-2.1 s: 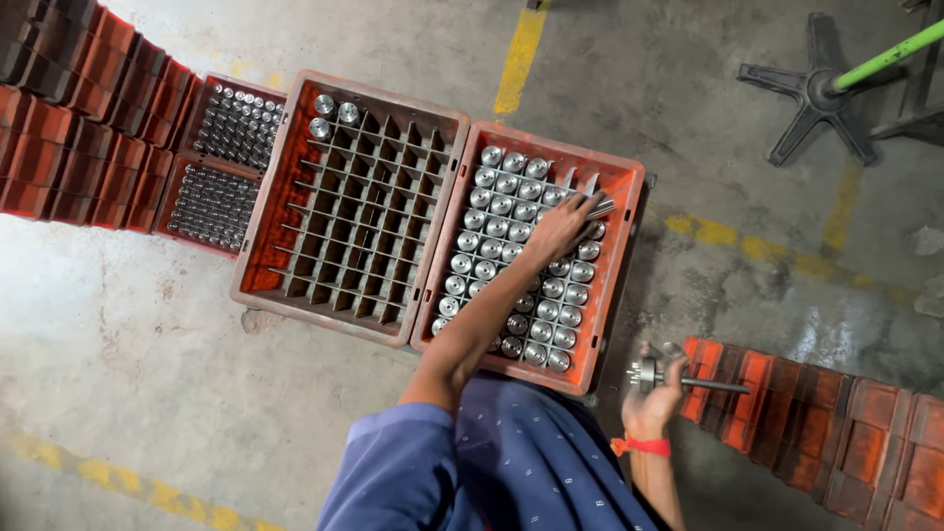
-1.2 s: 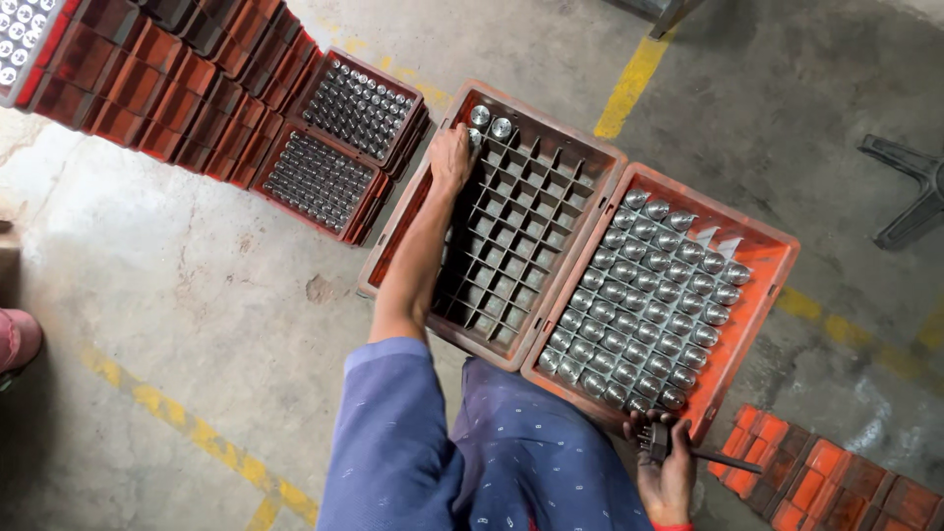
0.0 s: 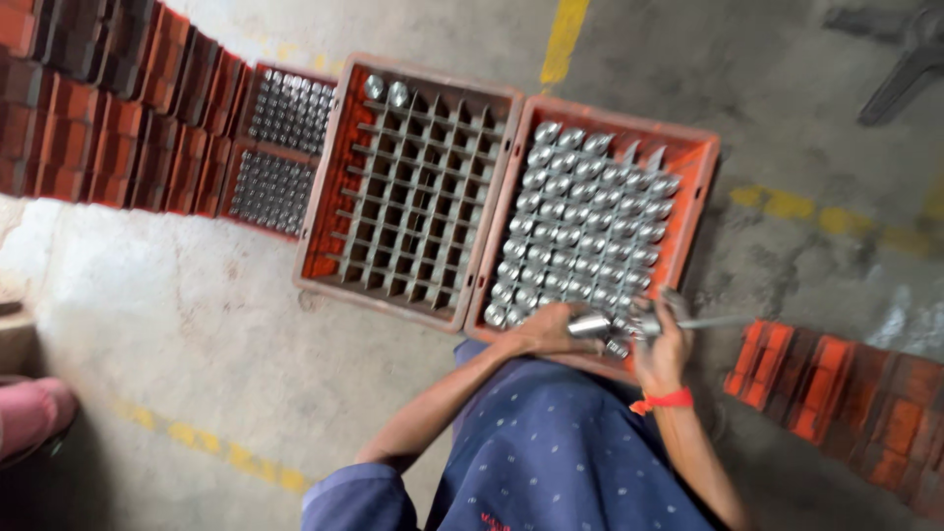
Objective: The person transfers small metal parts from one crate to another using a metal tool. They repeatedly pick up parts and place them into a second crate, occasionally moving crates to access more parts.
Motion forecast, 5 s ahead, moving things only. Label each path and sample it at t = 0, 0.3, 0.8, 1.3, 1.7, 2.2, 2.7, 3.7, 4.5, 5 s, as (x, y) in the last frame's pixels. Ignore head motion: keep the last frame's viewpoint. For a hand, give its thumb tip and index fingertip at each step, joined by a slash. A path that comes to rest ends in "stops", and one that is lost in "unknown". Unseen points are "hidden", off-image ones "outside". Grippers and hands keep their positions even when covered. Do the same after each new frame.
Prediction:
metal pin gauge tool with rod handle: (655, 323) (708, 350) (683, 361) (625, 377) (612, 357) (598, 325) (695, 335) (669, 373) (628, 358) (598, 331)
shiny metal cylinder: (588, 326) (613, 161) (607, 139) stops
shiny metal cylinder: (398, 94) (398, 94) (398, 94) (406, 96) (437, 182) (563, 341) (589, 265) (653, 156) stops
shiny metal cylinder: (375, 87) (375, 87) (375, 87) (375, 87) (375, 87) (375, 87) (375, 87) (375, 87) (418, 187) (565, 346)
left hand: (598, 347)/(595, 316) (621, 176)/(608, 133) (466, 143)/(447, 123) (423, 94)/(397, 77) (463, 185)/(453, 162) (573, 357)/(564, 331) (603, 283)/(590, 250) (409, 120)/(360, 91) (398, 207)/(401, 160) (578, 361)/(570, 336)
right hand: (662, 299)/(662, 293) (717, 323)/(718, 319) (702, 343)/(684, 335) (641, 352)/(619, 351) (625, 328)/(614, 321) (602, 297)/(588, 296) (723, 312)/(706, 300) (686, 348)/(673, 339) (643, 335)/(638, 324) (612, 302)/(594, 298)

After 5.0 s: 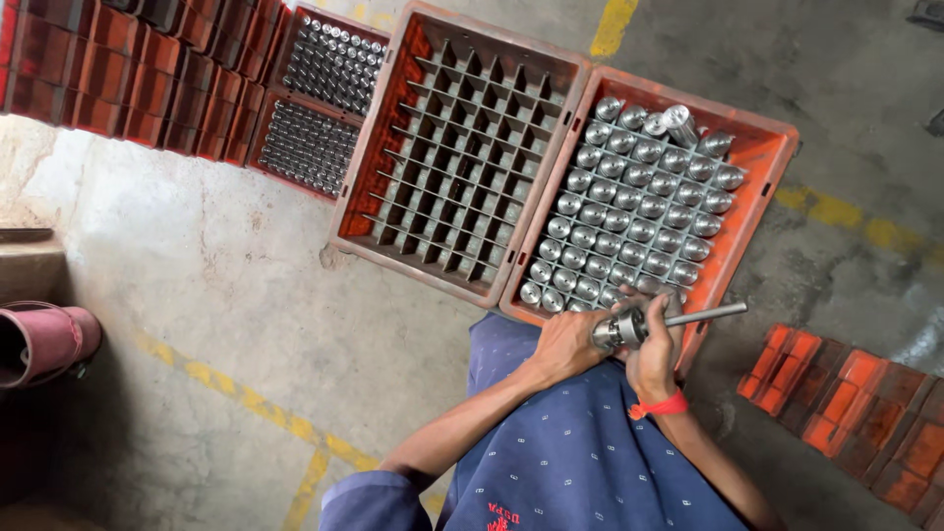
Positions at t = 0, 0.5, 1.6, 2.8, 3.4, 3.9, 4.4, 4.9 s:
metal pin gauge tool with rod handle: (645, 324) (728, 345) (724, 374) (714, 368) (719, 370) (691, 378) (564, 330) (665, 372)
red crate of metal cylinders: (646, 218) (646, 218) (646, 218) (646, 218) (646, 218) (646, 218) (629, 219) (659, 276)
shiny metal cylinder: (606, 335) (636, 294) (713, 140) stops
left hand: (617, 352)/(611, 326) (618, 310)/(642, 275) (657, 89)/(647, 88) (608, 77)/(628, 106) (655, 93)/(695, 128) (617, 305)/(623, 270) (516, 300)/(539, 283) (608, 360)/(616, 349)
right hand: (664, 296)/(644, 290) (760, 327)/(742, 312) (753, 360)/(736, 344) (747, 353)/(728, 338) (752, 354)/(732, 339) (729, 358)/(681, 359) (572, 301)/(562, 299) (646, 348)/(627, 349)

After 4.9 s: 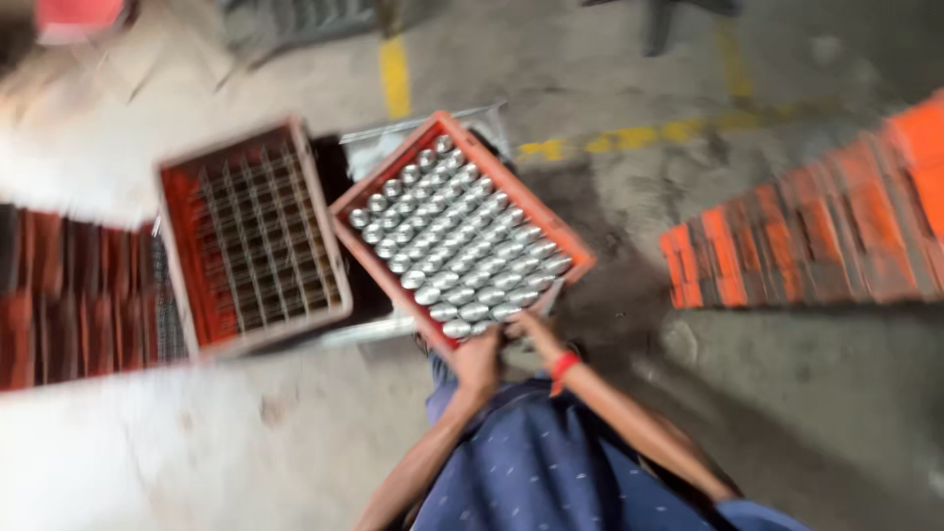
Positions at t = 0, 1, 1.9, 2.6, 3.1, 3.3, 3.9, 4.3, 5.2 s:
metal pin gauge tool with rod handle: (534, 313) (619, 275) outside outside (923, 301) (905, 322) (556, 408) (490, 359) (453, 222)
red crate of metal cylinders: (462, 239) (516, 288) (830, 219) outside outside outside hidden hidden hidden
worn brownish crate with grid dividers: (254, 239) (254, 239) (254, 239) (254, 239) (254, 239) (254, 239) (254, 239) (254, 239) (345, 221)
left hand: (497, 336)/(497, 323) (410, 289)/(410, 302) (635, 265)/(626, 272) outside/(938, 176) (677, 265)/(649, 264) (566, 431)/(574, 449) (484, 469)/(484, 421) (434, 396)/(419, 384) (302, 368)/(276, 374)
right hand: (506, 303)/(498, 315) (600, 293)/(604, 288) outside outside outside (860, 330)/(847, 321) (544, 422)/(554, 425) (469, 367)/(480, 380) (426, 244)/(436, 238)

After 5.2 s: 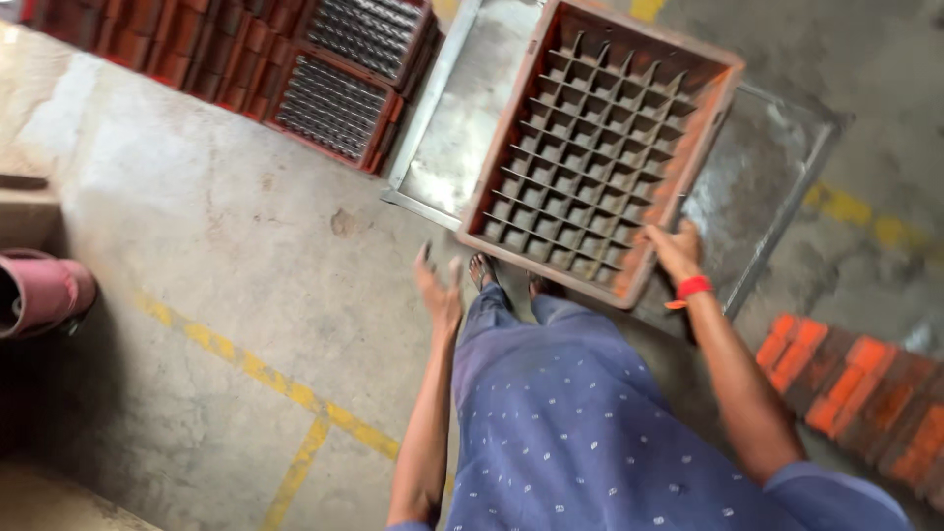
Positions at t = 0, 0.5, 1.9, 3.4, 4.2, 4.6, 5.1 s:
metal pin gauge tool with rod handle: (689, 221) (799, 283) (623, 284) (404, 229) (403, 197) (409, 226) (419, 273)
worn brownish crate with grid dividers: (599, 152) (736, 196) stops
red crate of metal cylinders: (330, 108) (330, 108) (330, 108) (330, 108) (340, 133) (350, 155) (354, 192)
left hand: (458, 258)/(427, 242) (589, 275)/(578, 239) (388, 350)/(377, 369) (295, 319)/(282, 313) (302, 309)/(296, 306) (341, 181)/(329, 158) (342, 180)/(338, 188)
right hand: (645, 222)/(652, 219) (769, 280)/(780, 296) (609, 285)/(605, 270) (396, 202)/(399, 221) (389, 187)/(397, 192) (384, 225)/(395, 230) (396, 256)/(401, 262)

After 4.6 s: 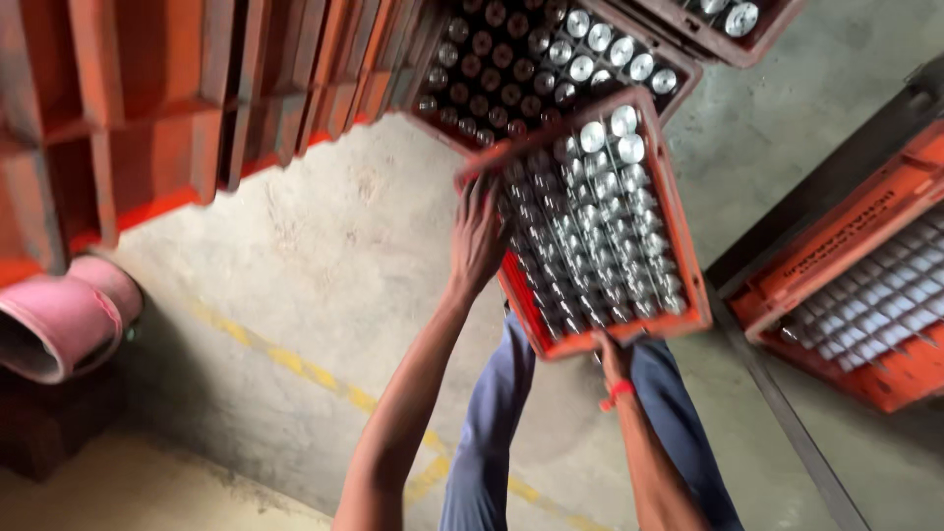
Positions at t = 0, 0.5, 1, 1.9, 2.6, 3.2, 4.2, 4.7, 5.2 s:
metal pin gauge tool with rod handle: (661, 339) (725, 513) outside outside outside outside outside outside outside
red crate of metal cylinders: (587, 229) (602, 334) outside outside hidden hidden outside hidden hidden
left hand: (517, 217)/(499, 170) (528, 229)/(510, 231) outside/(370, 517) outside unknown
right hand: (591, 305)/(602, 300) (625, 389)/(625, 386) outside outside outside outside outside outside outside

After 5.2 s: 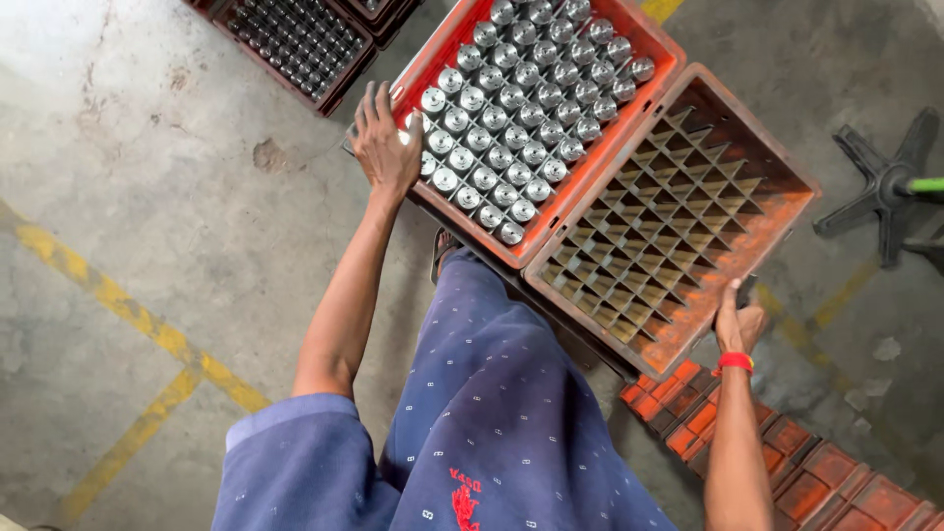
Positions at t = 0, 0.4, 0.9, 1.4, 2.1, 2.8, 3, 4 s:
metal pin gauge tool with rod handle: (742, 295) (748, 308) (768, 319) (785, 333) (567, 344) (595, 340) (625, 324) (606, 308)
shiny metal cylinder: (512, 233) (512, 233) (512, 233) (512, 233) (505, 245) (565, 221) (583, 290) (584, 314)
left hand: (418, 115)/(384, 82) (409, 108)/(378, 78) (404, 109)/(375, 81) (405, 121)/(380, 93) (491, 240)/(510, 240) (588, 254)/(562, 251) (577, 302)/(572, 283) (583, 339)/(581, 308)
right hand: (734, 275)/(736, 291) (744, 277)/(763, 273) (775, 301)/(787, 299) (821, 314)/(800, 299) (589, 323)/(564, 321) (606, 317)/(605, 308) (629, 299)/(631, 286) (604, 286)/(608, 276)

